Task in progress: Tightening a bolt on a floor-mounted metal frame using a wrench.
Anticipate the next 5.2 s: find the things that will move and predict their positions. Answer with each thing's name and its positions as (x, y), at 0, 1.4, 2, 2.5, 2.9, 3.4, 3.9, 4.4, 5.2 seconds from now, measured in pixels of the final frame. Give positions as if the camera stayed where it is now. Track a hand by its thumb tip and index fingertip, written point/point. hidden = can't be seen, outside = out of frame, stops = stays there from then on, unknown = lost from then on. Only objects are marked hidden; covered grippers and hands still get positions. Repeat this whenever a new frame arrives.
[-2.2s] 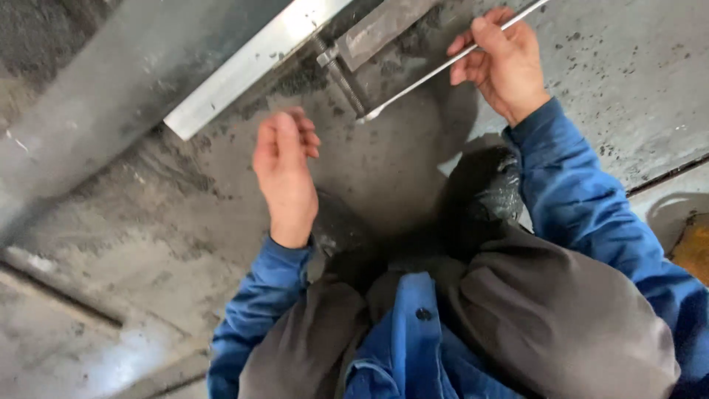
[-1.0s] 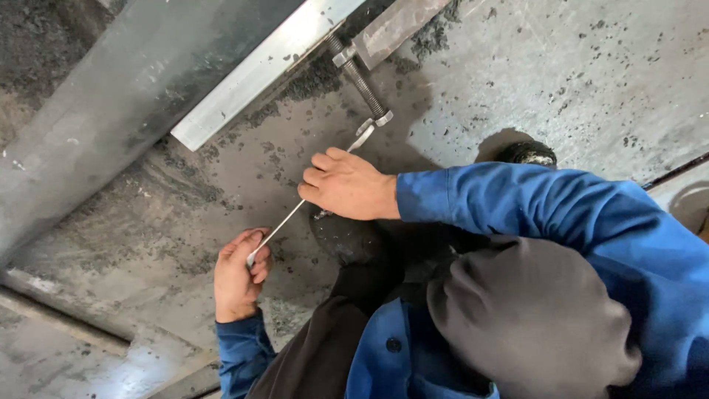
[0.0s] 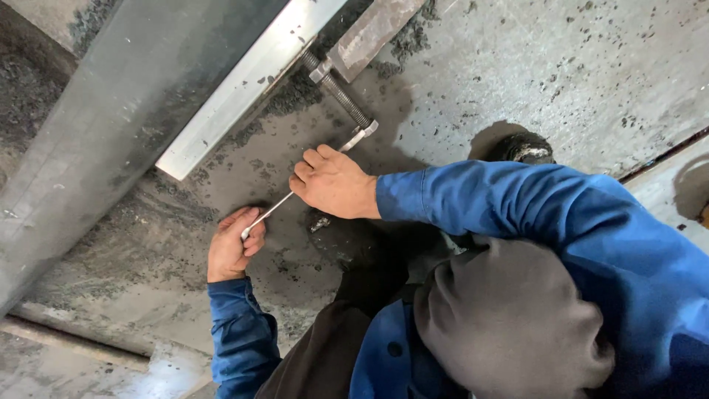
long silver combination wrench: (307, 182) (535, 130) (441, 174) (341, 202) (309, 193) (310, 196) (313, 196) (322, 227) hidden
long hex-head bolt: (343, 96) (351, 101) (351, 116) (345, 98) (345, 98) (345, 98) (348, 102) (357, 110) hidden
left hand: (252, 211)/(257, 219) (311, 240)/(315, 222) (276, 264)/(297, 203) (275, 248)/(293, 244) (214, 244)/(257, 238) (230, 233)/(260, 231) (227, 242)/(261, 238) (299, 325)/(301, 278) outside
right hand: (309, 191)/(307, 185) (451, 123)/(465, 87) (412, 160)/(405, 137) (330, 228)/(329, 211) (298, 222)/(305, 206) (307, 206)/(305, 200) (312, 211)/(303, 204) (315, 241)/(331, 216) (412, 105)/(404, 90)

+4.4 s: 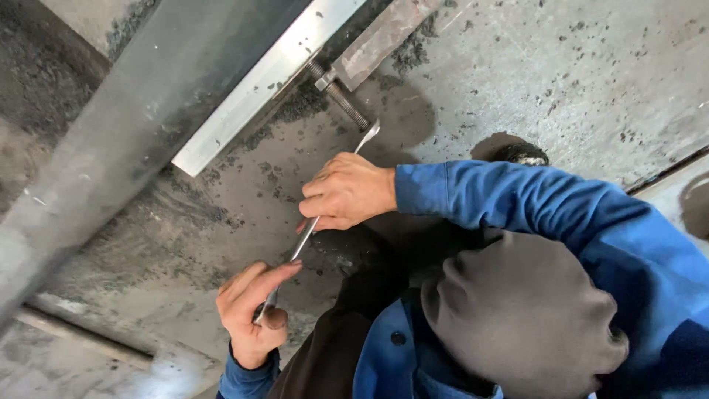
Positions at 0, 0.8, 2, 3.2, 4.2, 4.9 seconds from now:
long silver combination wrench: (316, 217) hidden (259, 205) (445, 175) (540, 149) (497, 157)
left hand: (287, 304)/(294, 265) outside (139, 285)/(182, 274) (488, 176)/(485, 165) (604, 168)/(576, 150) (527, 196)/(519, 172)
right hand: (310, 233)/(326, 209) (409, 110)/(403, 97) (427, 164)/(434, 163) (511, 153)/(512, 176) outside outside

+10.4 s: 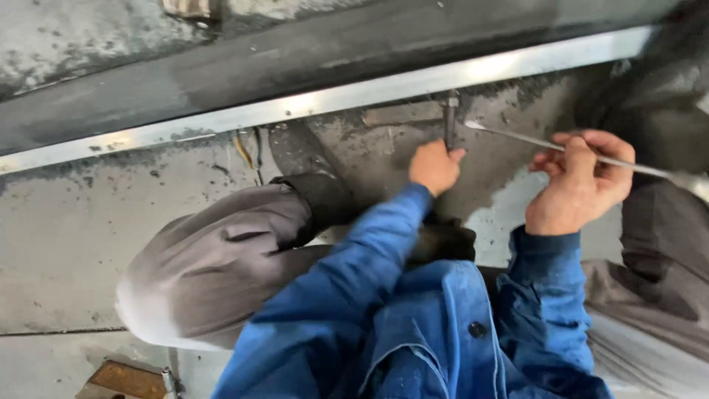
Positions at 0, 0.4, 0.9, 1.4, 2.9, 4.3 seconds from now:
long silver combination wrench: (582, 154) (565, 166) (565, 168) (506, 208) (549, 150) (410, 189)
left hand: (462, 150)/(448, 155) (468, 141)/(468, 146) (468, 136)/(464, 147) (413, 127)/(449, 150) (424, 123)/(453, 149) (418, 116)/(455, 145)
right hand: (582, 140)/(593, 134) (572, 153)/(579, 149) (583, 163)/(588, 159) (489, 193)/(492, 189) (563, 144)/(561, 148) (401, 202)/(396, 189)

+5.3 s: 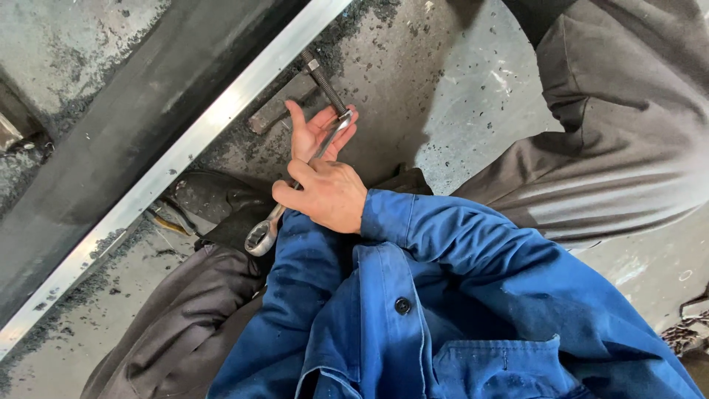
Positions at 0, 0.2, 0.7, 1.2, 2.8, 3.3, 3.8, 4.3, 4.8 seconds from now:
long silver combination wrench: (299, 181) (298, 183) (393, 80) (405, 68) (439, 100) (446, 69) (450, 63) (439, 60) (447, 58)
long hex-head bolt: (327, 86) (327, 87) (328, 79) (313, 95) (305, 80) (302, 81) (299, 81) (302, 76) (305, 77)
left hand: (287, 102)/(344, 106) (287, 102)/(345, 106) (287, 104)/(332, 106) (330, 101)/(352, 100) (330, 79)/(334, 78) unknown
right hand: (295, 200)/(283, 193) (295, 199)/(280, 191) (358, 104)/(363, 96) (419, 42)/(428, 37) (425, 86)/(449, 82) (424, 64)/(441, 54) (441, 48)/(459, 36) (430, 49)/(442, 39) (431, 51)/(443, 35)

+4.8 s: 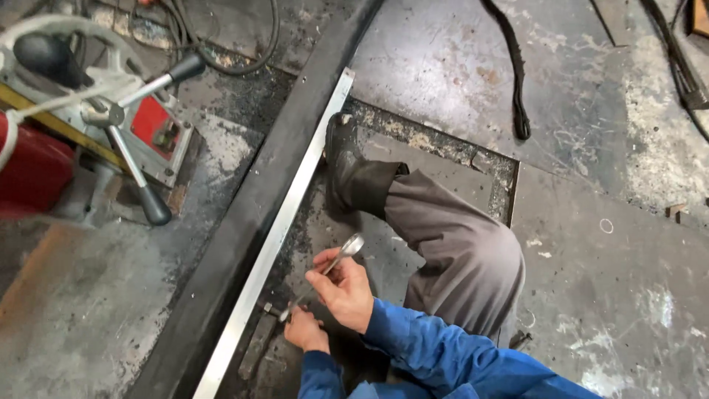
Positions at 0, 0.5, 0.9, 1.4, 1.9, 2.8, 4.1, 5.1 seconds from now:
long silver combination wrench: (323, 274) (313, 289) (305, 304) (332, 268) (321, 279) (308, 287) (313, 307) (302, 379)
left hand: (292, 304)/(304, 309) (289, 308)/(298, 309) (300, 308)/(309, 308) (296, 304)/(310, 305) (299, 300)/(312, 303) (300, 303)/(306, 298) (290, 326)/(306, 309) (275, 339)/(309, 320)
right hand: (310, 277)/(315, 264) (300, 297)/(305, 289) (291, 311)/(299, 302) (313, 274)/(322, 266) (309, 281)/(319, 274) (298, 290)/(305, 282) (305, 307)/(312, 297) (304, 385)/(302, 384)

